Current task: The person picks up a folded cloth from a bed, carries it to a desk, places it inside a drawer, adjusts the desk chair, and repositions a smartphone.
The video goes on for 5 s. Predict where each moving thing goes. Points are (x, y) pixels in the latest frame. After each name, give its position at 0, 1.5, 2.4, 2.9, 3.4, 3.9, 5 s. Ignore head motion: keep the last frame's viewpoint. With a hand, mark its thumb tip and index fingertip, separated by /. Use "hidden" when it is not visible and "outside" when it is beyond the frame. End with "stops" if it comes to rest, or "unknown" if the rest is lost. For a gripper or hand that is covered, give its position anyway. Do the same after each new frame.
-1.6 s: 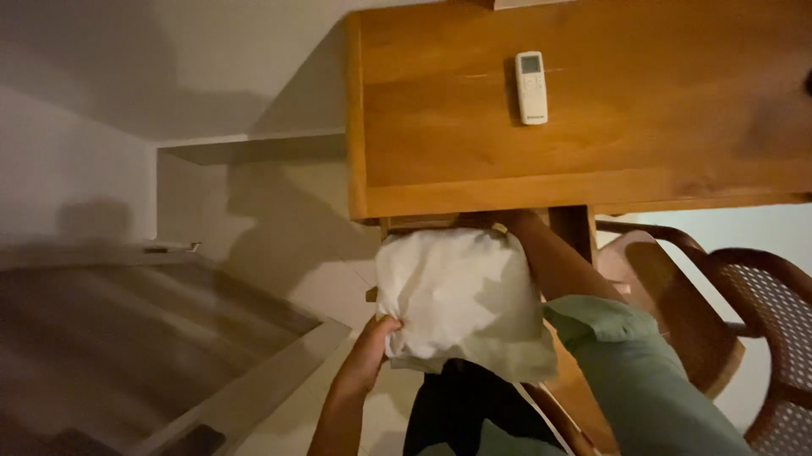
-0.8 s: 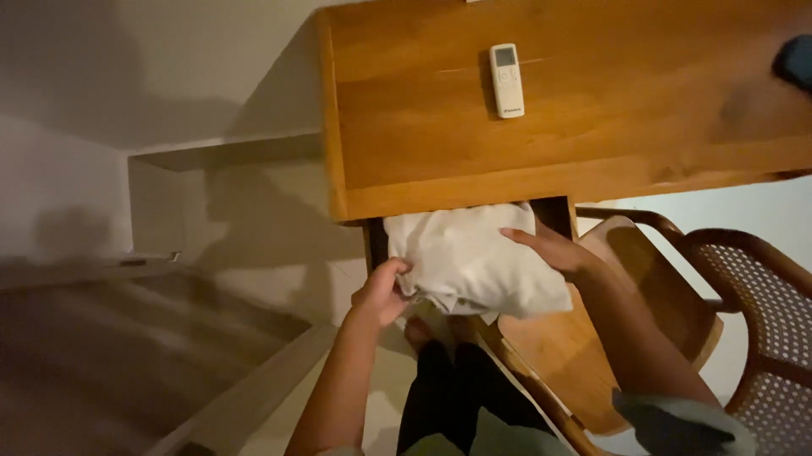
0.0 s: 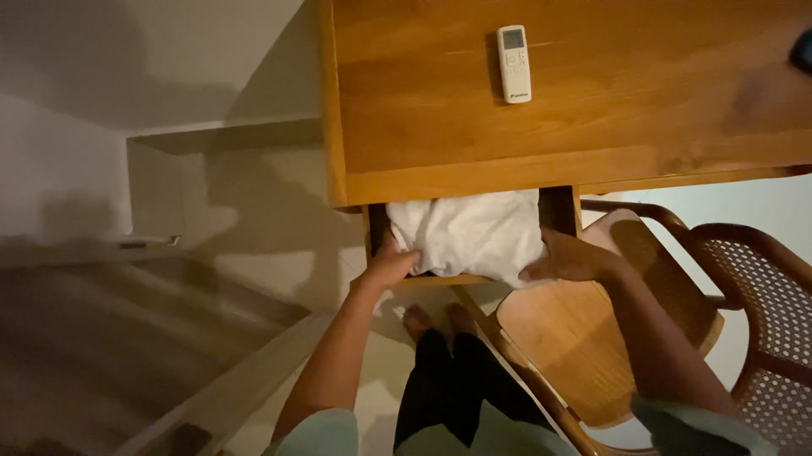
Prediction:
folded white cloth: (467, 233) (461, 238) (461, 209) (461, 209) hidden hidden hidden
wooden desk drawer: (472, 241) (472, 241) (468, 224) (471, 211) hidden hidden (477, 210)
wooden chair with cane back: (666, 323) (666, 323) (666, 323) (666, 323) (666, 323) (666, 323) (691, 443)
left hand: (424, 260)/(403, 235) (468, 230)/(438, 194) (443, 244)/(445, 207) (442, 219)/(445, 204) (431, 196)/(435, 162) (512, 252)/(510, 225) (547, 446)/(550, 412)
right hand: (515, 283)/(517, 245) (455, 227)/(482, 188) (490, 247)/(484, 206) (486, 218)/(487, 205) (490, 195)/(484, 159) (497, 247)/(495, 219) outside

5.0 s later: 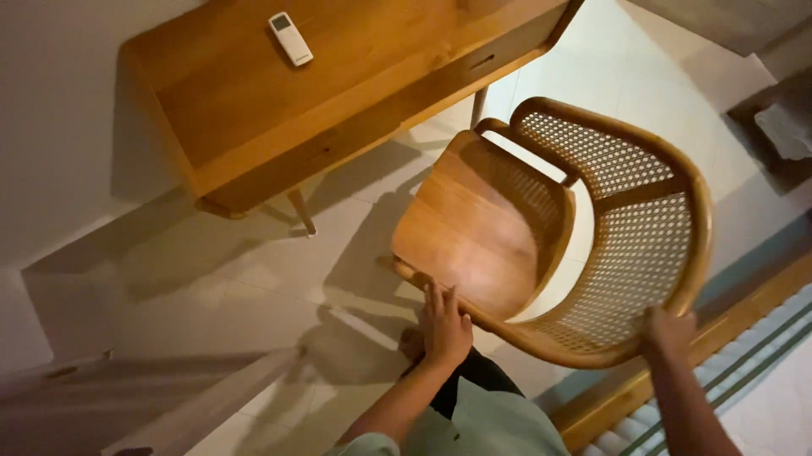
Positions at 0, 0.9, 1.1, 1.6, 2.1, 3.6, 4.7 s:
wooden chair with cane back: (539, 238) (520, 248) (522, 242) (478, 246) (465, 231) (460, 200) (472, 202)
left hand: (466, 315)/(457, 287) (462, 337)/(427, 333) (461, 334)/(420, 327) (391, 309)/(357, 290) (372, 281)/(341, 256) (520, 297)/(512, 278) (531, 309)/(511, 263)
right hand: (655, 312)/(661, 310) (605, 172)/(596, 138) (583, 161)/(551, 136) (554, 172)/(533, 156) (547, 159)/(529, 149) (539, 266)/(526, 267) (504, 274)/(496, 268)

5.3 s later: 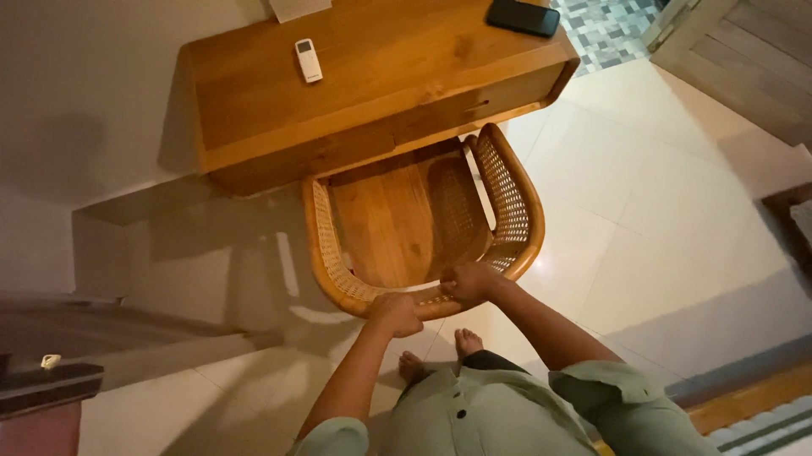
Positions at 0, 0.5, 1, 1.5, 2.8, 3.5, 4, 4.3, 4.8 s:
wooden chair with cane back: (416, 225) (417, 249) (405, 261) (408, 252) (419, 227) (416, 230) (417, 222) (427, 222) (447, 209)
left hand: (424, 324)/(417, 309) (417, 353)/(415, 343) (379, 359)/(391, 349) (386, 349)/(396, 334) (413, 316)/(419, 311) (419, 317)/(418, 315) (423, 316)/(423, 304) (483, 295)/(483, 286) (545, 214)/(531, 186)
right hand: (440, 287)/(444, 286) (459, 347)/(447, 329) (424, 357)/(398, 340) (431, 343)/(399, 327) (457, 306)/(440, 299) (456, 306)/(454, 298) (457, 303)/(452, 296) (493, 282)/(483, 273) (562, 233)/(546, 215)

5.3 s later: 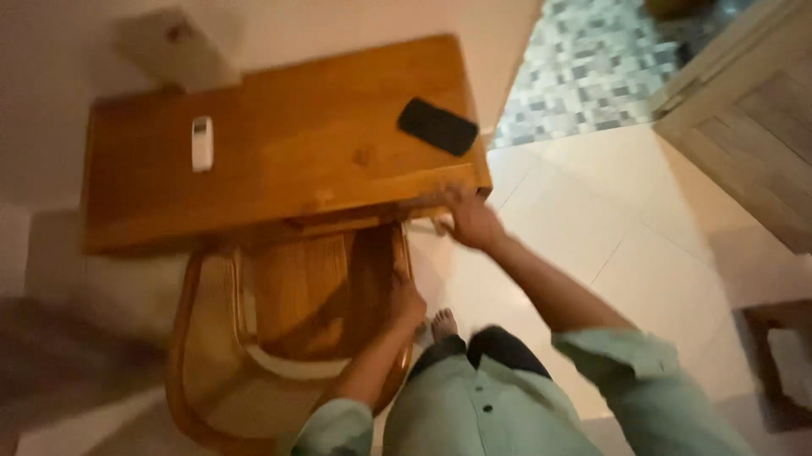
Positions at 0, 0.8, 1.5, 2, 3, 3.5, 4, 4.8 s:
wooden chair with cane back: (298, 336) (311, 336) (310, 338) (309, 337) (309, 373) (298, 369) stops
black smartphone: (438, 127) (435, 119) (427, 123) (427, 125) (416, 141) (412, 138) stops
left hand: (417, 297)/(397, 268) (412, 282)/(394, 274) (412, 281)/(396, 272) (417, 292)/(399, 277) (405, 376)/(410, 342) (409, 234)/(397, 213) (397, 212)/(389, 207) (371, 244)/(385, 244)
right hand: (440, 221)/(441, 193) (420, 139)/(416, 113) (418, 144)/(428, 100) (417, 147)/(433, 103) (408, 159)/(419, 123) (410, 163)/(413, 128) stops

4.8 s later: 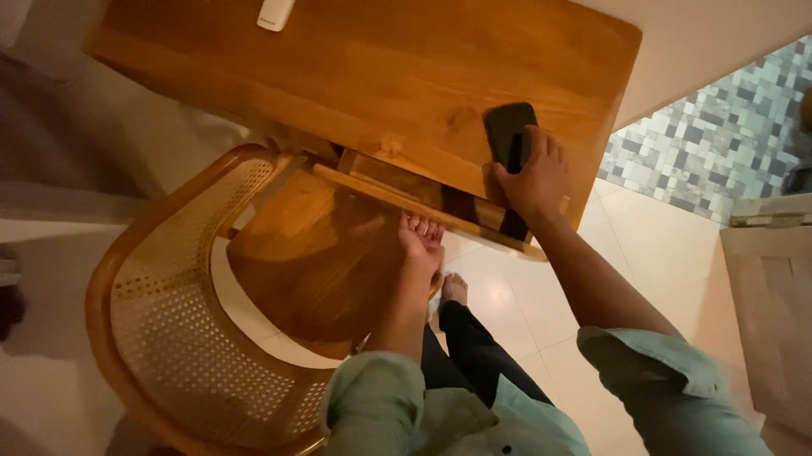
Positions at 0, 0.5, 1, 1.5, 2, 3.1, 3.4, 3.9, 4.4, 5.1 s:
wooden desk drawer: (429, 203) (426, 228) (423, 229) (421, 222) (421, 222) (423, 221) (425, 223) (426, 218) (432, 203) (434, 195)
black smartphone: (513, 139) (514, 142) (411, 199) (390, 190) (375, 182) (363, 189) (363, 189) (363, 189) (363, 189) hidden
left hand: (402, 213)/(416, 221) (392, 253)/(404, 264) (394, 254)/(401, 265) (393, 262)/(401, 267) (399, 259)/(411, 258) (384, 263)/(373, 234) (414, 264)/(407, 235) (441, 263)/(450, 218) (470, 234)/(486, 173) (460, 171)/(481, 141)
right hand: (499, 167)/(528, 129) (499, 166)/(525, 134) (402, 230)/(424, 203) (372, 202)/(403, 185) (355, 187)/(405, 169) (391, 263)/(373, 240) (408, 269)/(393, 249) (412, 263)/(423, 227) (466, 230)/(460, 203) (481, 189)/(471, 159)

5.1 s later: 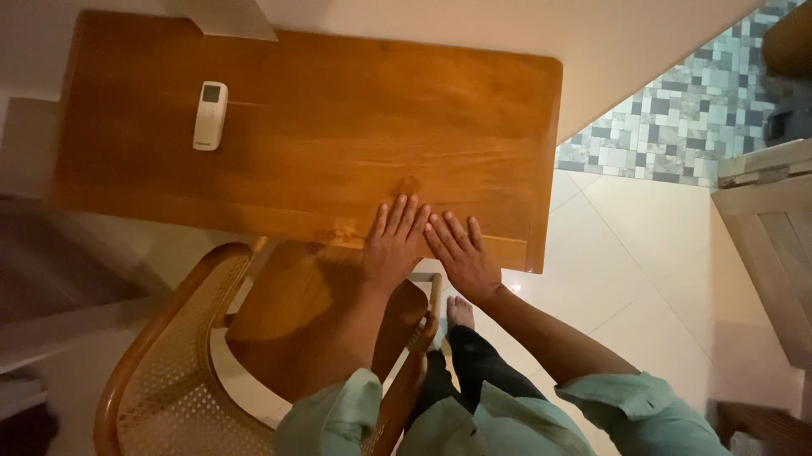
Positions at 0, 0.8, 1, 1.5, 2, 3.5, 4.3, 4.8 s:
wooden chair with cane back: (273, 361) (289, 370) (291, 362) (305, 362) (311, 341) (304, 331) (294, 329) (294, 342)
left hand: (419, 236)/(430, 207) outside outside outside outside (394, 412)/(376, 387) outside/(337, 449) (404, 426)/(401, 405)
right hand: (443, 248)/(424, 227) outside outside outside (429, 416)/(405, 412) (415, 390)/(413, 384) (392, 411)/(385, 418) (407, 442)/(388, 425)

